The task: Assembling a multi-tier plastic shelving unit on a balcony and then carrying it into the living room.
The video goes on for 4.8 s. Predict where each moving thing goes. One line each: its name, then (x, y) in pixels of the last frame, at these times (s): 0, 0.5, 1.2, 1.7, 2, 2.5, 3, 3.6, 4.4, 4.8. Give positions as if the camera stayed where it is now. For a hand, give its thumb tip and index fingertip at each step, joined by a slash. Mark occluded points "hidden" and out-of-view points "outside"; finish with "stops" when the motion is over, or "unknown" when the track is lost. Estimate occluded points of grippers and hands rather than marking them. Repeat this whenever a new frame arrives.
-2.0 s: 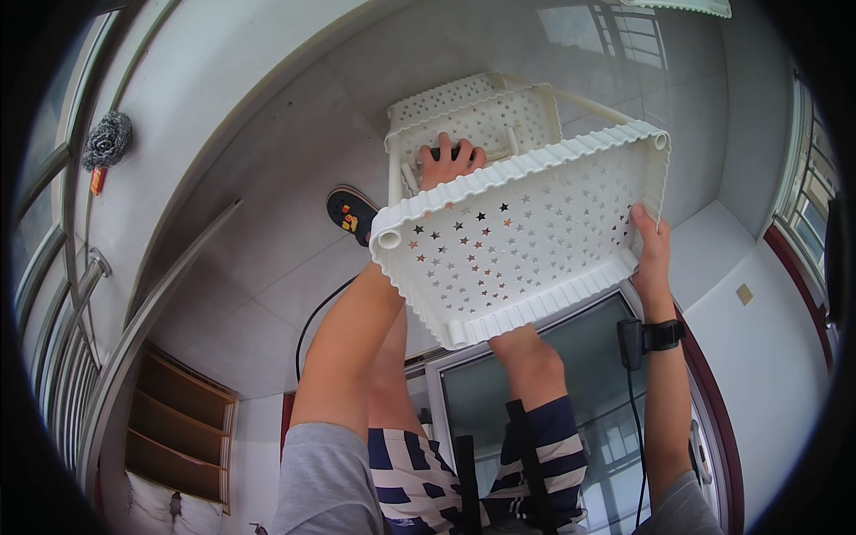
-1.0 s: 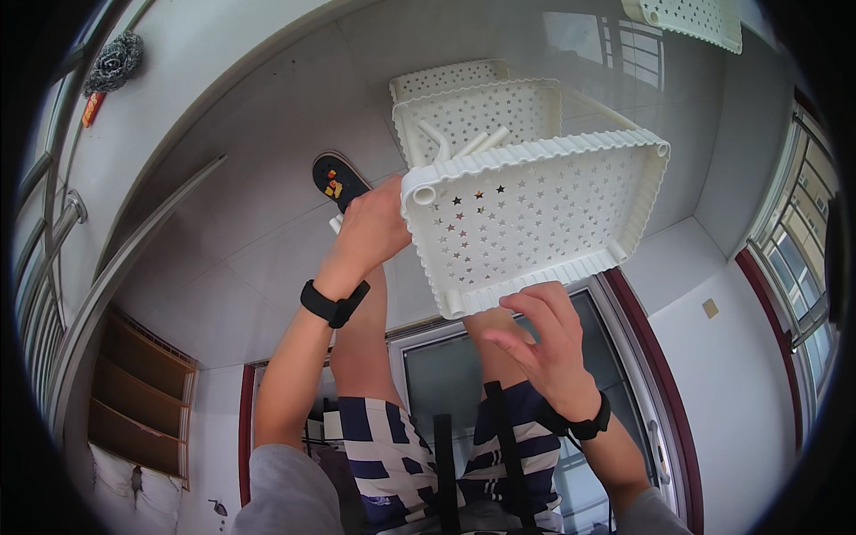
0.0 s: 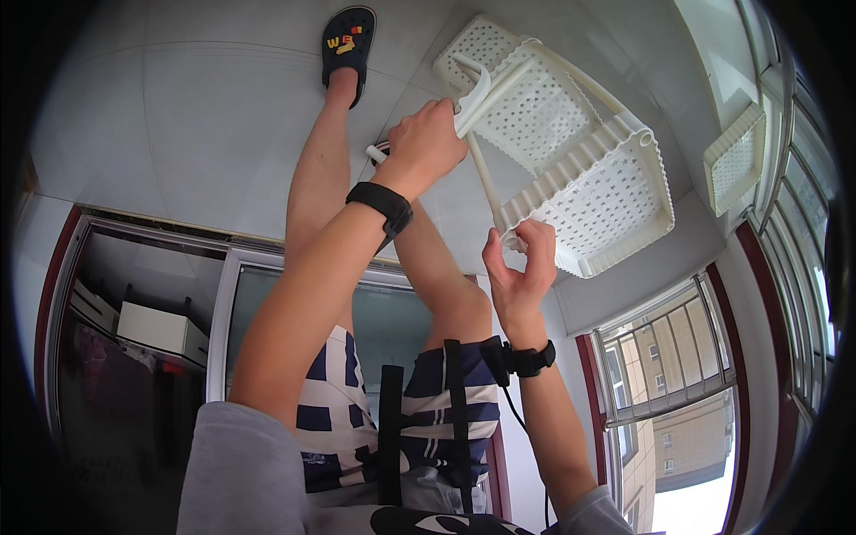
white tiered plastic shelving unit: (562, 158) (546, 155) (568, 141) (581, 142) (588, 144) (619, 119) (634, 153) (656, 186) (644, 181) (632, 171)
bunch of white curved handles and parts: (455, 114) (474, 107) (479, 97) (468, 96) (506, 90) (471, 36) outside outside outside outside
left hand: (454, 139)/(448, 114) (464, 143)/(455, 125) (484, 134)/(472, 121) (475, 133)/(464, 120) (509, 131)/(496, 111) (459, 108)/(450, 73) outside unknown
right hand: (492, 233)/(513, 224) (504, 233)/(519, 231) (573, 209)/(583, 205) (615, 204)/(616, 201) (632, 196)/(629, 193) (627, 153)/(616, 175) (597, 154)/(601, 161) (589, 150)/(598, 154) (574, 175)/(584, 170) (584, 171)/(588, 166)

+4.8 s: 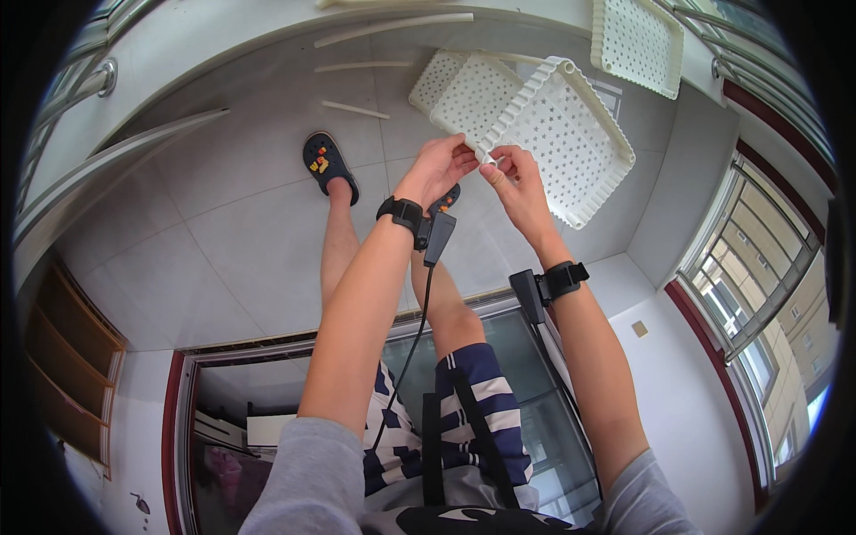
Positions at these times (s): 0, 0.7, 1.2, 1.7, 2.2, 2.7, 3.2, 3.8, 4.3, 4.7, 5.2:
white tiered plastic shelving unit: (535, 131) (528, 129) (524, 132) (510, 114) (496, 108) (505, 110) (507, 109) (558, 141) (584, 164) (620, 182) (620, 182)
white plastic tube: (395, 24) (395, 24) (395, 24) (395, 24) (395, 24) (395, 24) (406, 19) outside (741, 84) (703, 65) outside
white plastic tube: (364, 66) (364, 66) (364, 66) (364, 66) (364, 66) (387, 43) (385, 37) outside (704, 68) (669, 58) outside
white plastic tube: (356, 110) (356, 110) (356, 110) (356, 110) (351, 113) hidden hidden (500, 1) hidden hidden hidden
left hand: (460, 133)/(473, 140) (466, 136)/(478, 138) (475, 140)/(484, 144) (352, 150)/(352, 139) (345, 134)/(347, 127) (354, 78)/(364, 60) (353, 71)/(356, 63) (361, 39)/(374, 12) (379, 15)/outside (343, 40)/(343, 2) (202, 44)/(197, 15)
right hand: (481, 168)/(491, 159) (489, 169)/(492, 157) (484, 173)/(489, 164) (483, 184)/(501, 164) (484, 198)/(505, 174) (484, 208)/(506, 181) (476, 202)/(496, 184) (488, 161)/(495, 164) (557, 229)/(562, 217) (542, 106)/(555, 86) outside

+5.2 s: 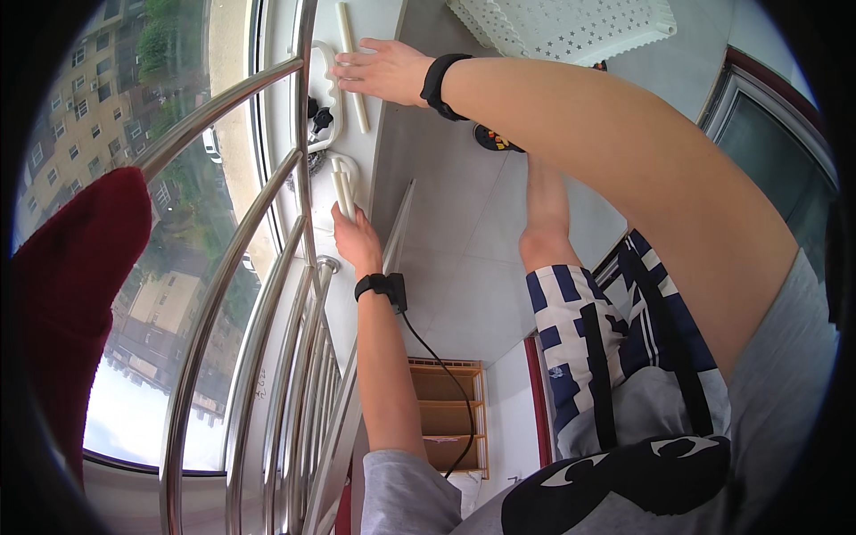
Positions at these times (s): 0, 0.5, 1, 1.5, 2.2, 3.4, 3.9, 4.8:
white plastic tube: (353, 70) (382, 56) outside outside outside outside outside outside
white plastic tube: (340, 191) (382, 222) (412, 91) (416, 65) (422, 40) (457, 40) (479, 41) (491, 32)
white plastic tube: (348, 195) (388, 237) (411, 118) (400, 83) (406, 50) (452, 68) (480, 66) (493, 57)
white plastic tube: hidden (386, 230) (407, 114) (399, 72) hidden (452, 69) (486, 68) (498, 58)
left hand: (359, 208)/(339, 204) (411, 213)/(400, 203) (439, 101)/(446, 117) (423, 75)/(423, 103) (428, 45)/(409, 72) (469, 52)/(462, 47) (464, 55)/(453, 47) (464, 50)/(445, 39)
right hand: (381, 83)/(350, 81) (392, 59)/(379, 58) (618, 11)/outside outside outside outside outside outside

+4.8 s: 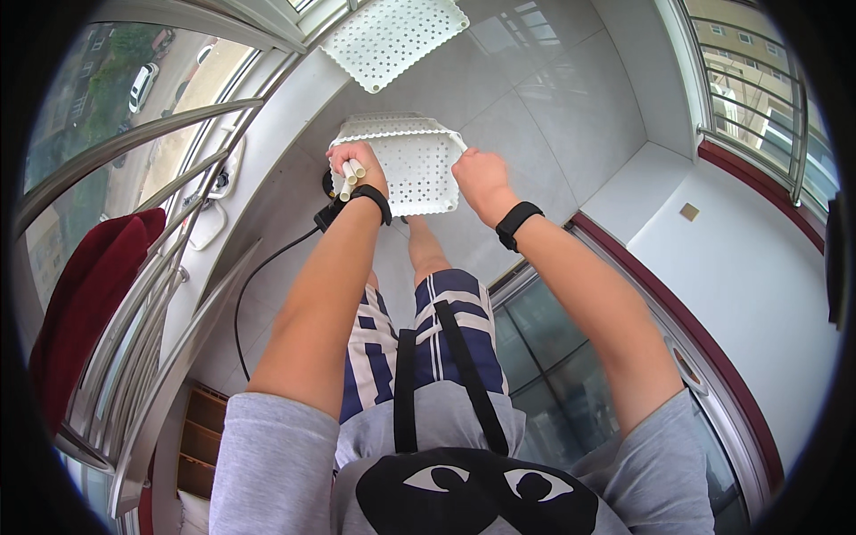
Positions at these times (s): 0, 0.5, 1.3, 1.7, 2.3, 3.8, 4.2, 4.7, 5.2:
white plastic tube: (353, 169) (351, 169) (325, 165) stops
white plastic tube: (349, 178) (347, 179) (480, 282) (504, 264) (473, 250) (473, 251) (474, 239) (470, 229) (473, 230)
white plastic tube: (346, 189) (344, 190) (506, 270) (391, 290) (346, 289) (353, 267) (345, 254) (351, 265) (361, 266)
left hand: (333, 170)/(327, 156) (333, 165)/(329, 153) (460, 295)/(452, 290) (382, 282)/(369, 276) (340, 262)/(333, 244) (348, 241)/(340, 225) (346, 231)/(338, 218) (346, 246)/(341, 229) (352, 243)/(345, 227)
right hand: (474, 178)/(468, 177) (485, 179)/(476, 176) (463, 293)/(452, 275) (504, 261)/(497, 258) (473, 249)/(473, 237) (468, 244)/(469, 229) (467, 233)/(464, 221) (460, 221)/(452, 219) (462, 223)/(454, 217)

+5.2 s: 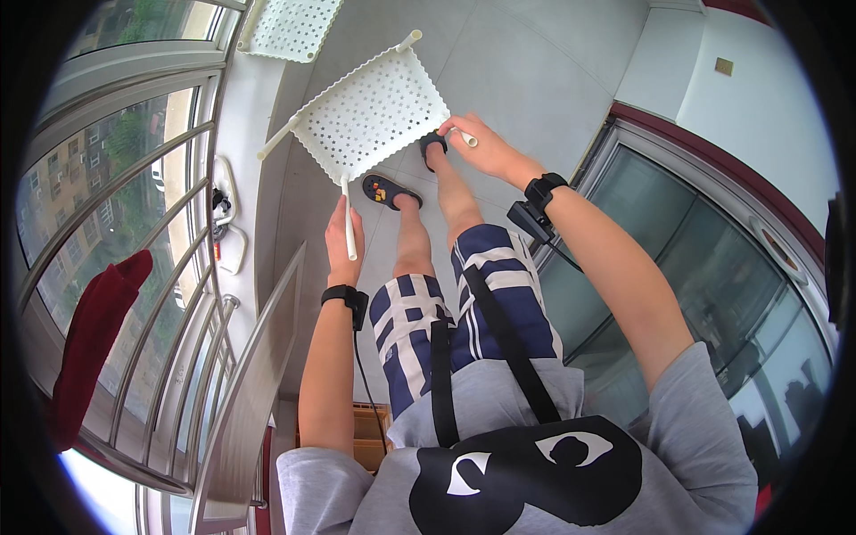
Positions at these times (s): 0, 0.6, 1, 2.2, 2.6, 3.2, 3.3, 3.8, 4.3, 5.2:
white perforated plastic tray: (292, 27) (292, 27) (292, 27) (573, 22) (440, 174) (354, 151) (352, 146) (350, 152) (319, 149) (306, 131)
white plastic tube: (349, 221) (335, 212) (324, 211) (324, 211) hidden hidden hidden hidden hidden hidden
left hand: (351, 207)/(343, 195) (356, 204)/(332, 194) (394, 264)/(385, 253) (457, 140)/(416, 105) (316, 242)/(287, 194) (284, 209)/(268, 193) (284, 204)/(272, 191) (277, 198)/(265, 193) (265, 197)/(267, 194) (260, 200)/(251, 214)
right hand: (455, 137)/(446, 137) (495, 55)/(482, 48) (372, 9)/outside (607, 137)/(613, 123) (537, 263)/(543, 230) (454, 109)/(455, 94) (453, 107)/(454, 90) (492, 156)/(478, 147) (437, 189)/(435, 148) (437, 168)/(439, 136)

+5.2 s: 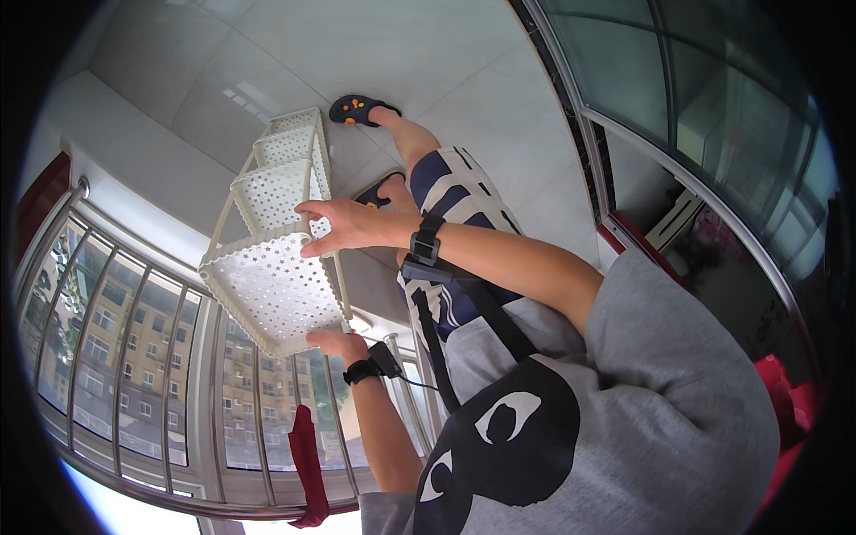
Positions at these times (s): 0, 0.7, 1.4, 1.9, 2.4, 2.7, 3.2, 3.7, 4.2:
white perforated plastic tray: (274, 290) (274, 293) (291, 258) (280, 288) (300, 312) (308, 299) (288, 284) (290, 294) (288, 305)
left hand: (307, 335)/(321, 329) (306, 334)/(317, 329) (349, 319)/(349, 297) (346, 308)/(339, 288) (347, 309)/(347, 289) (353, 301)/(345, 280) (359, 292)/(350, 277) (272, 339)/(278, 325) (271, 349)/(274, 318)
right hand: (308, 258)/(300, 210) (304, 252)/(300, 213) (239, 236)/(233, 208) (281, 347)/(260, 345) (276, 338)/(263, 312) (271, 327)/(270, 303) (270, 325)/(268, 305) (188, 267)/(198, 240) (224, 279)/(223, 255)

